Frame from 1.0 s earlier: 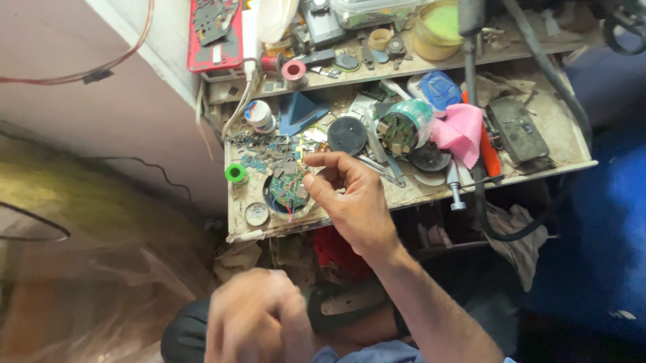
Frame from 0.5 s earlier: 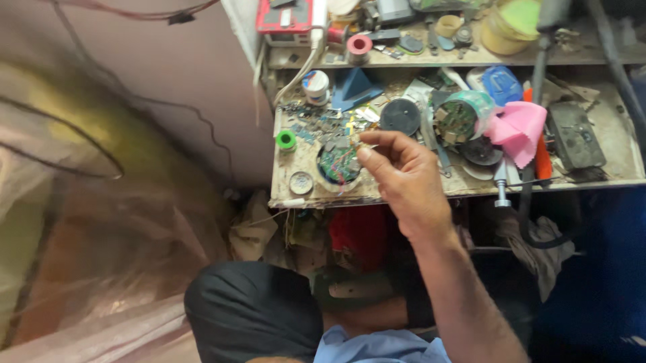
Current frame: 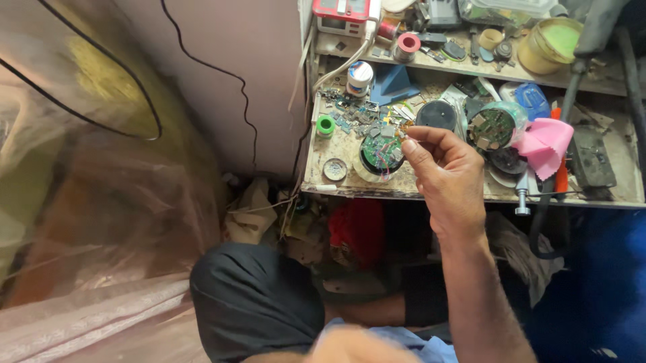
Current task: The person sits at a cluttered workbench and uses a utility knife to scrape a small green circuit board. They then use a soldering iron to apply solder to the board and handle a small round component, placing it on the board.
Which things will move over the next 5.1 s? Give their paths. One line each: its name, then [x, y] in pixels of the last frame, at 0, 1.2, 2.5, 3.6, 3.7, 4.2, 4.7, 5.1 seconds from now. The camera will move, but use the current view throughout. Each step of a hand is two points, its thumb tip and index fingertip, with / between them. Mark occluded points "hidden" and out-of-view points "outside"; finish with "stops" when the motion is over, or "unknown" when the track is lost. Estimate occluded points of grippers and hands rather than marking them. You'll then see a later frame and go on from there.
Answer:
left hand: [445, 344]/[434, 341] [372, 175]/[366, 168] [359, 173]/[356, 167] [364, 175]/[359, 156] [370, 179]/[366, 152] [379, 172]/[380, 150] [376, 173]/[379, 154] [375, 170]/[378, 143]
right hand: [406, 144]/[407, 134] [400, 150]/[402, 134] [384, 177]/[390, 141] [407, 162]/[401, 148] [405, 168]/[404, 153] [396, 168]/[384, 151] [400, 163]/[389, 149] [400, 163]/[394, 145]

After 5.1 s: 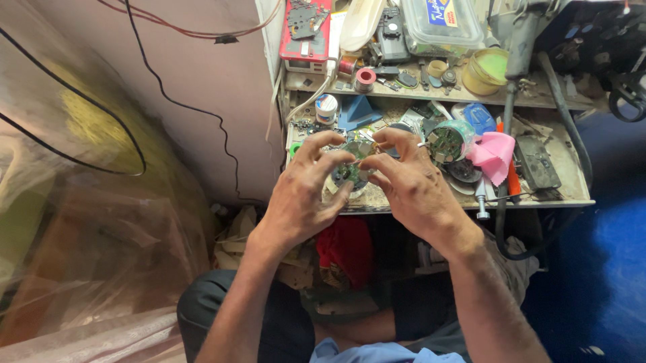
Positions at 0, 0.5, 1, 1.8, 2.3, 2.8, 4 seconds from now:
left hand: [350, 189]/[350, 164] [345, 181]/[334, 159] [349, 169]/[342, 165] [367, 187]/[345, 177] [366, 183]/[353, 181] [368, 183]/[351, 180] [339, 173]/[334, 160]
right hand: [373, 180]/[364, 165] [369, 178]/[363, 164] [368, 179]/[361, 163] [375, 165]/[368, 150] [377, 166]/[371, 153] [382, 165]/[376, 153] [377, 171]/[370, 158]

